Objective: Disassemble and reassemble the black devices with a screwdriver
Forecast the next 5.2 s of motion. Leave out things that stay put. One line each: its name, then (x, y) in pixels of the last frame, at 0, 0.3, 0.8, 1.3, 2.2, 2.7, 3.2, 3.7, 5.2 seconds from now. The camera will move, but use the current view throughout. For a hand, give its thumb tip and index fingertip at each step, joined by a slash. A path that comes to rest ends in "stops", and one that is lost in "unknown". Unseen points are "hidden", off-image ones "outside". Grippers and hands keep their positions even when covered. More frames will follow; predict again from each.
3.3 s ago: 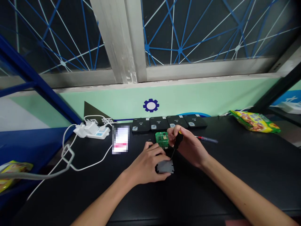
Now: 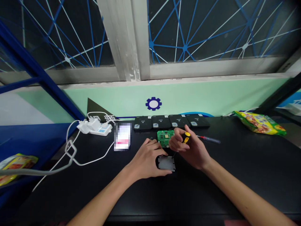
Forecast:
right hand: (186, 125)/(182, 142) (185, 129)/(184, 139) (188, 126)/(182, 141) (185, 125)/(180, 141) (185, 125)/(182, 140) (185, 126)/(183, 140) (186, 124)/(184, 139) (185, 128)/(185, 141) (187, 131)/(184, 138)

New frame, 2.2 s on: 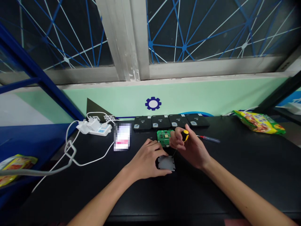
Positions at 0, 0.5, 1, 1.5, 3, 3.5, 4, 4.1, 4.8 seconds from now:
left hand: (171, 175)/(169, 158) (171, 175)/(169, 158) (171, 175)/(170, 158) (171, 175)/(169, 158) (173, 169)/(172, 155) (170, 168)/(171, 157) (172, 166)/(172, 156) (172, 165)/(172, 155) (159, 142)/(161, 142)
right hand: (184, 125)/(182, 140) (184, 126)/(183, 140) (186, 124)/(183, 139) (185, 128)/(184, 141) (187, 131)/(183, 138) (183, 127)/(180, 138) (191, 120)/(190, 144) (193, 119)/(193, 142) (188, 122)/(194, 141)

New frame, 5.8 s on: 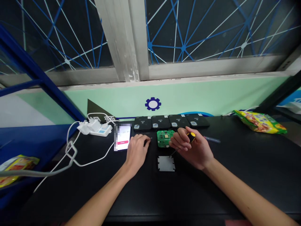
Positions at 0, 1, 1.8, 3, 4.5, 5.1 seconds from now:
yellow and black screwdriver: (184, 143) (184, 143) (183, 145) (181, 155) (180, 150) (182, 148)
left hand: (148, 141)/(151, 142) (153, 141)/(153, 141) (169, 173)/(170, 159) (168, 170)/(169, 160) (168, 170)/(169, 157) (169, 171)/(168, 157)
right hand: (186, 125)/(191, 143) (186, 124)/(190, 142) (186, 129)/(189, 144) (181, 149)/(181, 150) (181, 138)/(181, 150) (179, 130)/(185, 154)

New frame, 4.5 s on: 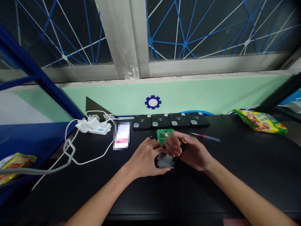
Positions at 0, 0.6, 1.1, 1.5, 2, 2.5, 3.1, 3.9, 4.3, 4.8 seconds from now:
yellow and black screwdriver: (181, 149) (183, 147) (182, 147) (181, 147) (181, 146) (180, 146) (181, 146) (184, 143) stops
left hand: (168, 169)/(168, 156) (169, 169)/(168, 156) (168, 170)/(168, 155) (169, 169)/(168, 156) (169, 170)/(169, 155) (169, 169)/(168, 155) (169, 169)/(168, 155) (174, 171)/(173, 165) (174, 169)/(172, 165) (171, 169)/(171, 160)
right hand: (182, 136)/(181, 149) (180, 129)/(186, 153) (182, 135)/(180, 145) (179, 131)/(184, 153) (182, 133)/(180, 145) (183, 131)/(179, 145) (183, 130)/(181, 146) (188, 122)/(193, 144) stops

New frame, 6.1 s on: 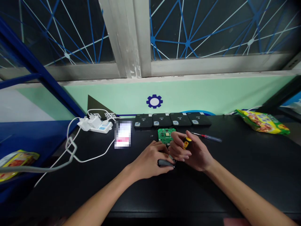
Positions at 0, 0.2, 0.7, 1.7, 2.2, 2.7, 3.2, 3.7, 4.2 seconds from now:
yellow and black screwdriver: (184, 147) (186, 145) (187, 145) (190, 141) (191, 141) (191, 140) (192, 138) stops
left hand: (173, 169)/(176, 165) (174, 168)/(176, 165) (177, 166)/(175, 165) (178, 163)/(171, 165) (176, 165)/(175, 163) (174, 160)/(171, 165) (174, 163)/(176, 164) (175, 164)/(174, 164) (177, 162)/(172, 165)
right hand: (185, 130)/(186, 148) (185, 125)/(193, 153) (186, 124)/(196, 148) (189, 123)/(199, 142) (190, 122)/(200, 141) (190, 122)/(200, 140) (192, 121)/(201, 137) (193, 119)/(202, 135) (194, 119)/(203, 135)

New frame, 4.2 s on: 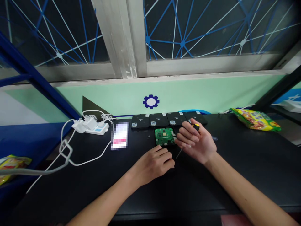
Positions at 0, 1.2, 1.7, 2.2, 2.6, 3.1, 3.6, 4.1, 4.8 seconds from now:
yellow and black screwdriver: (190, 137) (187, 140) (188, 140) (187, 139) (187, 139) (187, 139) (169, 141) (163, 142) (157, 149)
left hand: (174, 162)/(169, 165) (146, 136)/(148, 137) (145, 139)/(149, 137) (143, 138)/(147, 135) (147, 140)/(147, 143) (162, 173)/(157, 156) (163, 168)/(166, 154) (165, 167)/(162, 157) (165, 166)/(158, 159)
right hand: (190, 119)/(198, 135) (187, 121)/(195, 137) (187, 121)/(194, 137) (186, 122)/(193, 137) (186, 121)/(193, 137) (188, 120)/(193, 137) (171, 126)/(172, 148) (163, 131)/(163, 150) (157, 141)/(156, 143)

